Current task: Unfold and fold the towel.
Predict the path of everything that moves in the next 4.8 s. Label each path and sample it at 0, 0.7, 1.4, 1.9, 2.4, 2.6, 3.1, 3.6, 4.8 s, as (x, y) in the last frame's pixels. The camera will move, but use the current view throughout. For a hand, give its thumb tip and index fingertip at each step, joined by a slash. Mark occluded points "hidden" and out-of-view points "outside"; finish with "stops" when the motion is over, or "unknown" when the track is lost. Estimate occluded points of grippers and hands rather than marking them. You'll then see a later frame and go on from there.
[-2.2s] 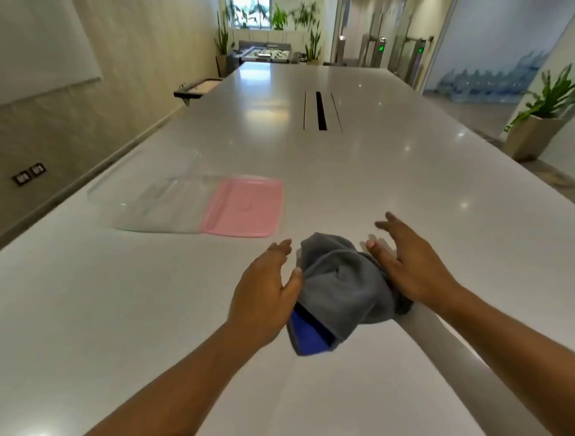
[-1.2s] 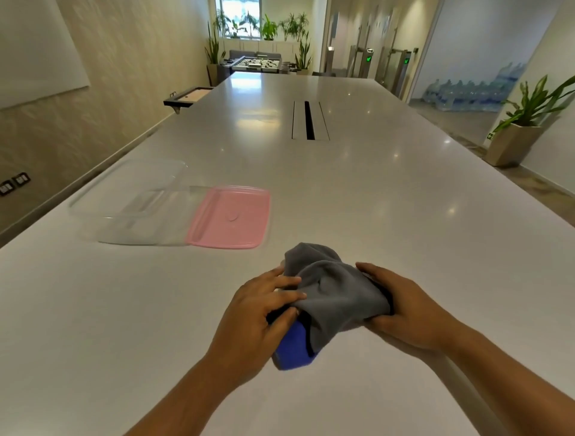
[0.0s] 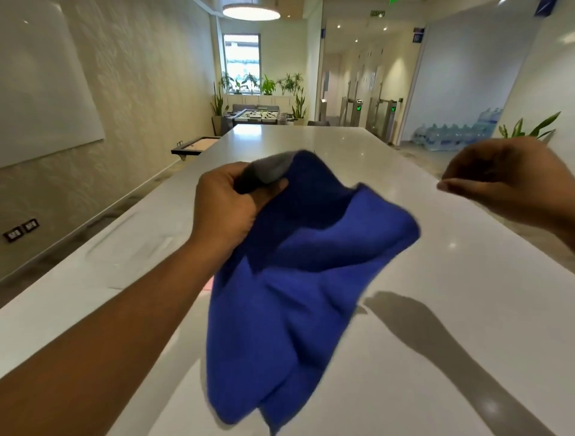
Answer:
blue and grey towel: (296, 279) (261, 252) (301, 222) (326, 178) (323, 189) (326, 188) (311, 313) (321, 370) (316, 344)
left hand: (283, 177)/(277, 164) (264, 130)/(275, 144) (231, 95)/(243, 107) (231, 83)/(232, 72) (252, 104)/(252, 102) (249, 107)/(251, 102) (223, 324)/(230, 308) (217, 359)/(219, 376) (242, 283)/(233, 280)
right hand: (437, 191)/(442, 183) (287, 354)/(318, 221) (353, 205)/(353, 207) (424, 88)/(426, 82) (422, 108)/(414, 102) (424, 106)/(414, 98) (442, 281)/(438, 275) (444, 350)/(429, 342) (374, 297)/(383, 293)

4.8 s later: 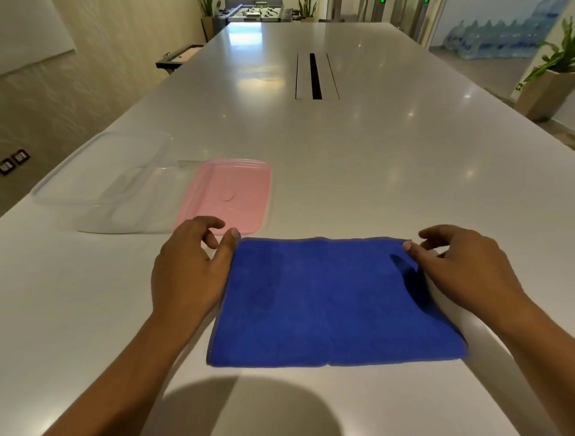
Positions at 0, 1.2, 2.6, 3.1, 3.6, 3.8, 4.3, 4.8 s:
blue and grey towel: (331, 303) (342, 307) (307, 313) (308, 307) (324, 313) (311, 306) (313, 314) (326, 315)
left hand: (233, 228)/(224, 223) (285, 277)/(264, 238) (261, 271)/(258, 278) (260, 272)/(258, 280) (331, 290)/(319, 251) (316, 317)/(304, 257) (323, 312)/(293, 254) (339, 348)/(325, 277)
right hand: (406, 244)/(417, 237) (399, 263)/(434, 241) (298, 310)/(303, 248) (275, 331)/(276, 279) (340, 229)/(302, 221) (288, 282)/(271, 263) (298, 293)/(298, 245) (320, 273)/(325, 231)

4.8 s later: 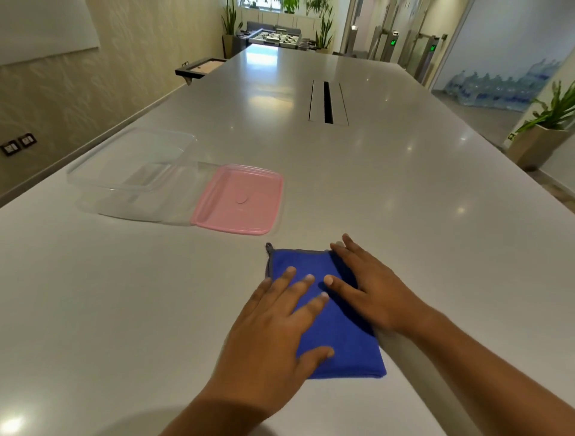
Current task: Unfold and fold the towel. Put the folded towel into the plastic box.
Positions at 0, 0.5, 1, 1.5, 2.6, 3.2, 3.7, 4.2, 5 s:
blue and grey towel: (328, 313) (327, 317) (336, 278) (321, 293) (322, 300) (320, 300) (317, 294) (320, 308) (180, 224)
left hand: (340, 340)/(332, 277) (299, 354)/(299, 340) (334, 370)/(321, 299) (329, 366)/(318, 296) (328, 363)/(313, 293) (324, 358)/(308, 294) (341, 329)/(321, 272) (338, 335)/(308, 266) (165, 220)/(158, 196)
right hand: (325, 275)/(331, 240) (338, 272)/(352, 266) (360, 235)/(359, 234) (337, 304)/(332, 282) (364, 327)/(343, 282) (349, 330)/(339, 310) (345, 354)/(327, 323) (318, 296)/(310, 254) (196, 227)/(189, 191)

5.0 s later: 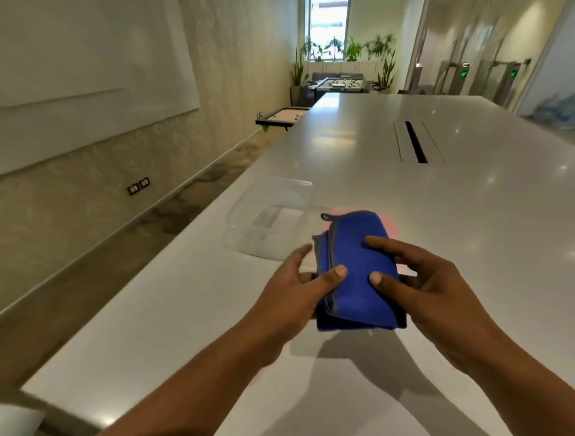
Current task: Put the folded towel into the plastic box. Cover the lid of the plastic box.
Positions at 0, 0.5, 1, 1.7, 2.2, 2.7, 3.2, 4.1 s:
blue and grey towel: (358, 271) (273, 197) (271, 223) (278, 229) (273, 229) stops
pink plastic lid: (382, 223) (382, 223) (382, 223) (382, 223) (382, 223) (355, 237) (366, 201) (269, 191)
left hand: (344, 267)/(316, 242) (258, 196)/(267, 182) (259, 222)/(265, 212) (268, 226)/(268, 218) (248, 216)/(236, 200) (252, 222)/(240, 203) (251, 222)/(240, 204) (234, 210)/(233, 196)
right hand: (373, 276)/(366, 242) (290, 195)/(280, 181) (285, 215)/(283, 221) (279, 232)/(288, 227) (326, 226)/(333, 228) (307, 254)/(322, 250) (351, 207)/(359, 197) (308, 204)/(302, 202)

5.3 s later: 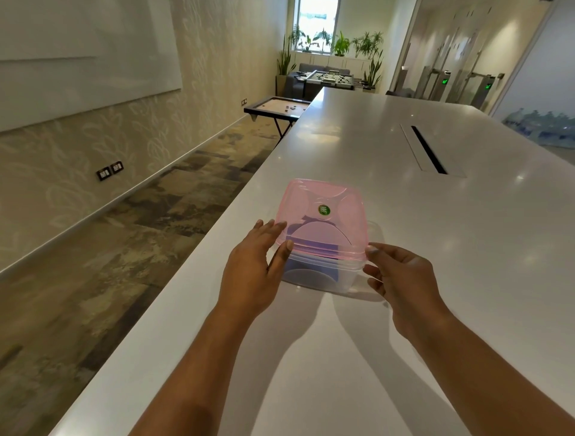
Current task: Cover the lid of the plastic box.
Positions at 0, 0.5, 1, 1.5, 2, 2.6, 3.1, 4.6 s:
pink plastic lid: (323, 218) (324, 225) (325, 226) (322, 220) (321, 221) (322, 220) (322, 218) (335, 216)
left hand: (293, 242)/(282, 218) (292, 238)/(282, 224) (279, 206)/(265, 208) (299, 177)/(287, 198) (293, 181)/(291, 200) (296, 174)/(277, 190) (306, 207)/(292, 189) (312, 209)/(299, 190)
right hand: (368, 246)/(366, 244) (365, 255)/(367, 244) (364, 214)/(364, 223) (349, 192)/(351, 206) (351, 192)/(343, 205) (356, 180)/(357, 201) (309, 206)/(330, 189) (315, 218)/(335, 198)

